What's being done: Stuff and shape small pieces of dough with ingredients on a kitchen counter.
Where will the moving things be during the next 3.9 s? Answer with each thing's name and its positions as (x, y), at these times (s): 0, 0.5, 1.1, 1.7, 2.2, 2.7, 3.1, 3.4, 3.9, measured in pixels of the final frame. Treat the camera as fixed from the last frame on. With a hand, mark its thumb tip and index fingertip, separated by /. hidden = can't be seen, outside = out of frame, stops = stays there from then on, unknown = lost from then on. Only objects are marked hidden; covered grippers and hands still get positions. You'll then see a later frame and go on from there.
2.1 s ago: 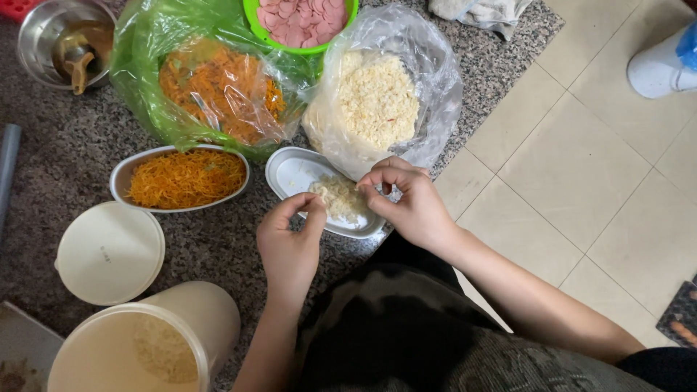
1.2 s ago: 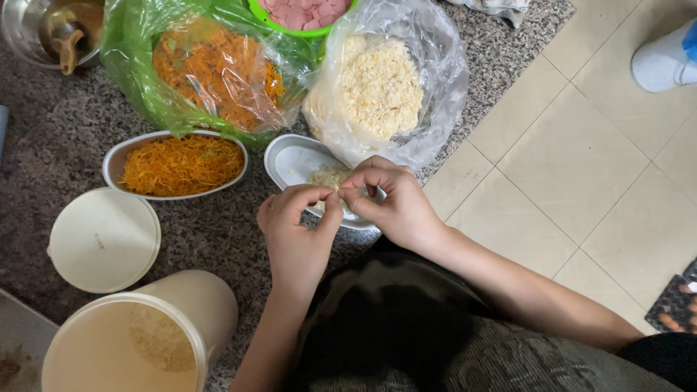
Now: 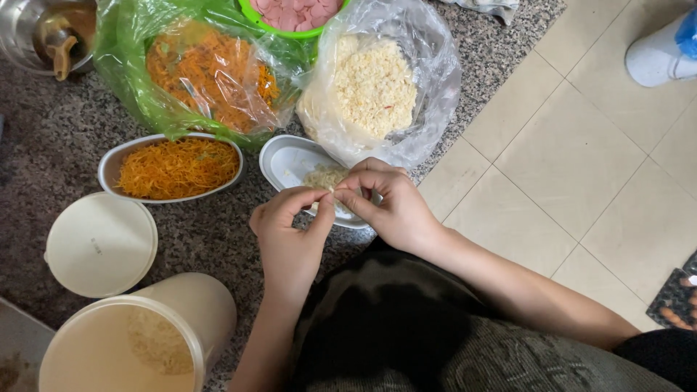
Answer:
small clump of shredded white cheese: (331, 191) (332, 191) (333, 194) (322, 178) hidden hidden hidden hidden hidden
small clump of shredded white cheese: hidden hidden hidden hidden hidden (402, 111) (398, 107) (406, 101) (340, 180)
left hand: (328, 194)/(329, 189) (315, 200)/(320, 199) (330, 199)/(330, 195) (307, 187)/(310, 178) (331, 203)/(322, 188) (326, 225)/(311, 195) (328, 223)/(313, 194) (326, 197)/(318, 171) (336, 184)/(338, 156)
right hand: (338, 195)/(338, 193) (348, 192)/(347, 190) (339, 198)/(338, 200) (358, 181)/(353, 181) (362, 183)/(356, 178) (403, 110)/(406, 108) (405, 108)/(409, 111) (409, 99)/(406, 104) (347, 176)/(341, 172)

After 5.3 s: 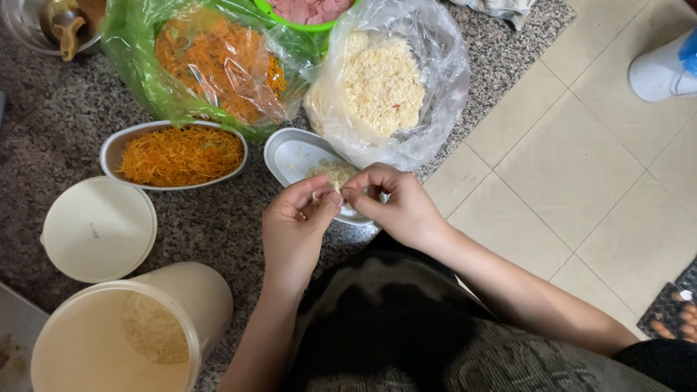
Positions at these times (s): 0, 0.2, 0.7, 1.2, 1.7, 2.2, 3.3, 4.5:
left hand: (339, 196)/(326, 176) (342, 195)/(331, 176) (340, 199)/(332, 173) (341, 196)/(330, 173) (342, 199)/(329, 173) (344, 200)/(332, 173) (329, 196)/(330, 170) (339, 195)/(326, 158)
right hand: (350, 198)/(347, 194) (349, 194)/(348, 190) (357, 193)/(354, 189) (350, 194)/(351, 191) (347, 200)/(348, 199) (349, 197)/(352, 196) (358, 189)/(358, 179) (343, 200)/(340, 200)

